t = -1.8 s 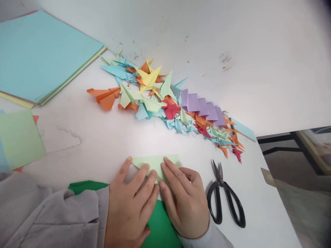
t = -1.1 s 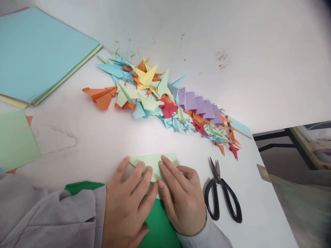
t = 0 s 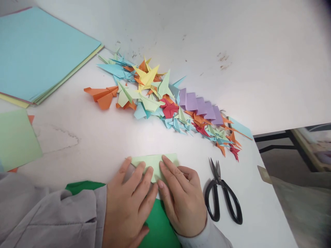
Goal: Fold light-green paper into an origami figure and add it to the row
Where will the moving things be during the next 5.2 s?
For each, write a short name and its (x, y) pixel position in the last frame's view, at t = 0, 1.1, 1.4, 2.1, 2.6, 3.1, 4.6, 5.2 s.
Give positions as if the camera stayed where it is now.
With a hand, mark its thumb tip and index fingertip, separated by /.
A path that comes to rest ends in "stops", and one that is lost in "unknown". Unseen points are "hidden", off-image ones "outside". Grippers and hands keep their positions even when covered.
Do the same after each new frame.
light-green folded paper: (154, 164) (154, 167) (153, 167) (151, 171) (151, 166) (148, 165) (155, 173) (154, 175)
left hand: (154, 224)/(159, 186) (150, 216)/(152, 170) (149, 206)/(146, 168) (142, 214)/(151, 175) (139, 193)/(140, 158) (139, 192)/(139, 161) (153, 229)/(155, 181) outside/(164, 196)
right hand: (162, 181)/(159, 163) (163, 179)/(158, 163) (160, 178)/(157, 163) (159, 176)/(155, 163) (156, 178)/(157, 163) (154, 178)/(157, 162) (166, 175)/(157, 163) (167, 173)/(157, 163)

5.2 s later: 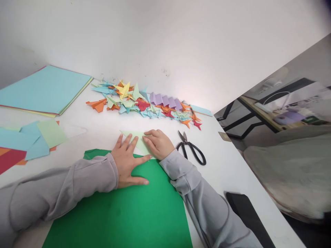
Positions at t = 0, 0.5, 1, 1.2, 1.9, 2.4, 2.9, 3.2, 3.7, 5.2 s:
light-green folded paper: (139, 143) (140, 142) (141, 137) (141, 136) (136, 131) (137, 130) (138, 131) (138, 131) (140, 132) (128, 177)
left hand: (148, 182)/(148, 154) (143, 166)/(145, 148) (137, 146)/(134, 144) (137, 145)/(134, 143) (128, 135)/(126, 137) (133, 140)/(129, 142) (131, 136)/(127, 136) (126, 129)/(123, 129) (120, 122)/(122, 121) (139, 147)/(125, 149)
right hand: (146, 139)/(141, 139) (146, 140)/(142, 139) (139, 151)/(139, 142) (140, 145)/(139, 145) (144, 141)/(144, 141) (138, 141)/(136, 140) (141, 141)/(138, 141) (144, 140)/(142, 141) (142, 142)/(143, 147) (135, 142)/(140, 143)

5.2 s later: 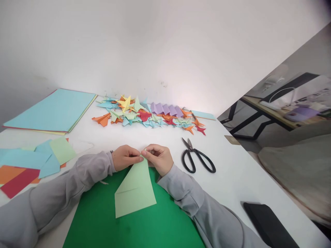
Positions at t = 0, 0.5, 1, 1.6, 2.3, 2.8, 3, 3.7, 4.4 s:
light-green folded paper: (136, 191) (136, 190) (133, 188) (130, 188) (130, 188) (129, 189) (125, 188) (125, 192) (125, 191)
left hand: (144, 158)/(131, 161) (144, 157)/(131, 162) (144, 155)/(131, 161) (143, 157)/(131, 161) (143, 157)/(131, 161) (144, 157)/(136, 164) (144, 156)/(140, 163) (141, 156)/(138, 162) (142, 157)/(137, 164)
right hand: (140, 153)/(145, 154) (142, 150)/(143, 153) (143, 151)/(142, 152) (143, 148)/(142, 154) (143, 149)/(143, 153) (141, 151)/(145, 154) (142, 150)/(145, 155) (140, 153)/(143, 156) (140, 153)/(144, 156)

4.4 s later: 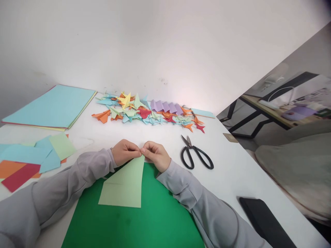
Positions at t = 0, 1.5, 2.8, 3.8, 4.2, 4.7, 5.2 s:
light-green folded paper: (125, 186) (138, 146) (134, 146) (151, 153) (149, 145) (149, 145) (146, 130)
left hand: (142, 153)/(137, 160) (130, 132)/(129, 134) (131, 129)/(126, 130) (140, 151)/(137, 150) (138, 144)/(137, 141) (138, 152)/(146, 143) (138, 142)/(140, 141)
right hand: (140, 149)/(144, 153) (161, 135)/(165, 139) (156, 138)/(164, 148) (163, 130)/(165, 137) (154, 138)/(153, 137) (153, 138)/(151, 138) (150, 147)/(158, 131)

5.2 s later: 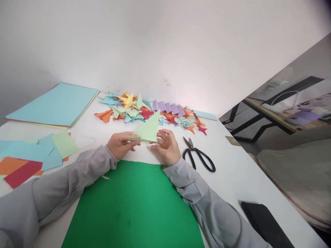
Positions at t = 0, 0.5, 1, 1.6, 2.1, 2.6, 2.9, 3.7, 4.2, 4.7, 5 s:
light-green folded paper: (148, 130) (150, 138) (155, 146) (158, 148) (160, 144) (159, 148) stops
left hand: (141, 142)/(142, 141) (142, 144)/(141, 133) (142, 150)/(143, 142) (141, 150)/(145, 147) (143, 153)/(145, 144) (138, 150)/(145, 144) (142, 153)/(145, 143) (140, 151)/(147, 151) (141, 152)/(145, 151) stops
right hand: (152, 147)/(160, 132) (148, 150)/(154, 132) (145, 153)/(147, 147) (144, 153)/(145, 149) (147, 151)/(147, 145) (148, 150)/(148, 150) stops

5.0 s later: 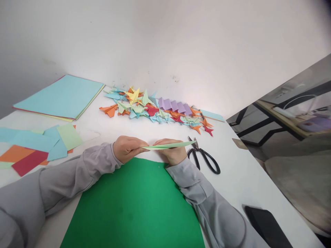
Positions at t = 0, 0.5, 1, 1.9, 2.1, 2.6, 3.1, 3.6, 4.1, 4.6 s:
light-green folded paper: (167, 146) (166, 146) (163, 147) (154, 144) (155, 144) (154, 142) (153, 138) (153, 137) (151, 136) (151, 134)
left hand: (147, 151)/(151, 150) (147, 150)/(149, 150) (148, 152)/(148, 153) (148, 146)/(143, 154) (150, 143)/(146, 150) (150, 144)/(145, 148) (149, 139)/(144, 144) (149, 138)/(144, 143) stops
right hand: (154, 148)/(156, 146) (154, 149)/(155, 147) (148, 152)/(149, 151) (158, 139)/(152, 148) (159, 139)/(152, 147) (153, 144)/(149, 147) (148, 146)/(149, 154) (148, 145)/(151, 153) (148, 149)/(147, 147) (152, 143)/(155, 153)

